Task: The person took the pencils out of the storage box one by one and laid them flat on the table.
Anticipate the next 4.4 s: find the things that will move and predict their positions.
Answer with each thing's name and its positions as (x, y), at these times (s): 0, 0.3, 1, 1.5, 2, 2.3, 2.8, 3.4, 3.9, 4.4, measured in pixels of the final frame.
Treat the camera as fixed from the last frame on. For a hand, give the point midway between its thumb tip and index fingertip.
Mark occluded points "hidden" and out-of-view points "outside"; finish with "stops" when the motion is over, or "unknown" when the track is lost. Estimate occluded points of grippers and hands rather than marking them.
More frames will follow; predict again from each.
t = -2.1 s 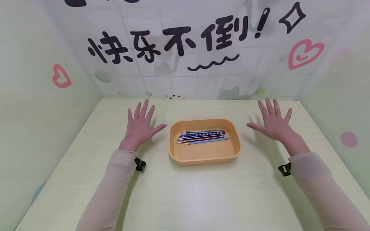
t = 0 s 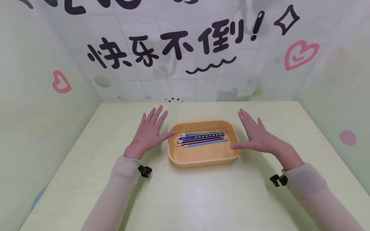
right hand: (231, 128) (226, 132) (221, 139) (225, 138) stops

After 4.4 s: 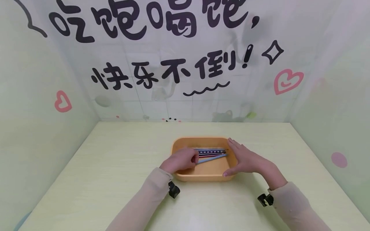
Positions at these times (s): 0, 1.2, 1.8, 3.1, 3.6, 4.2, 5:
light blue pencil: (206, 160) (195, 146) (163, 146) (142, 156) stops
left hand: (190, 163) (173, 149) (142, 147) (124, 154) (138, 147) (166, 144) (195, 153)

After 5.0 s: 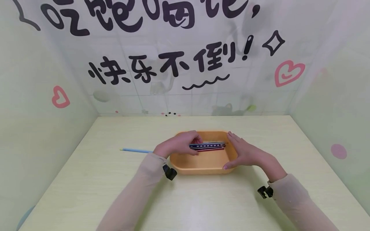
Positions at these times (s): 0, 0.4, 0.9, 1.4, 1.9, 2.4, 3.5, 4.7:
red striped pencil: (202, 150) (202, 150) (203, 150) (202, 159) (204, 159) (201, 148) (175, 143) (141, 152)
left hand: (195, 148) (203, 152) (201, 153) (196, 157) (196, 159) (193, 149) (165, 144) (134, 153)

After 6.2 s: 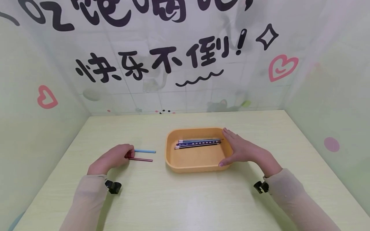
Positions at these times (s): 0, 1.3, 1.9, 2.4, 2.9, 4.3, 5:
left hand: (125, 158) (133, 154) (144, 149) (156, 145) (166, 145) (190, 150) (190, 152)

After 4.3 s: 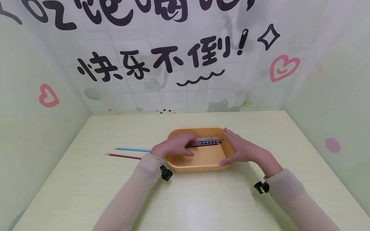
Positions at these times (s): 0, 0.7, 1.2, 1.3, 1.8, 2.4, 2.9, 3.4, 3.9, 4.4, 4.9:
black pencil: (198, 146) (198, 152) (198, 157) (198, 157) (197, 152) (192, 145) (175, 145) (152, 148) (132, 157) (120, 164) (119, 162)
left hand: (190, 150) (191, 152) (190, 156) (190, 156) (188, 151) (183, 144) (168, 144) (143, 148) (125, 157) (114, 164) (114, 163)

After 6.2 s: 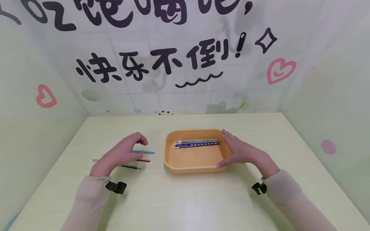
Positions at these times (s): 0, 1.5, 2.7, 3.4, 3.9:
dark blue striped pencil: (197, 146) (197, 146) (196, 149) (199, 154) (202, 155)
left hand: (139, 149) (179, 148) (183, 150) (182, 156) (183, 154)

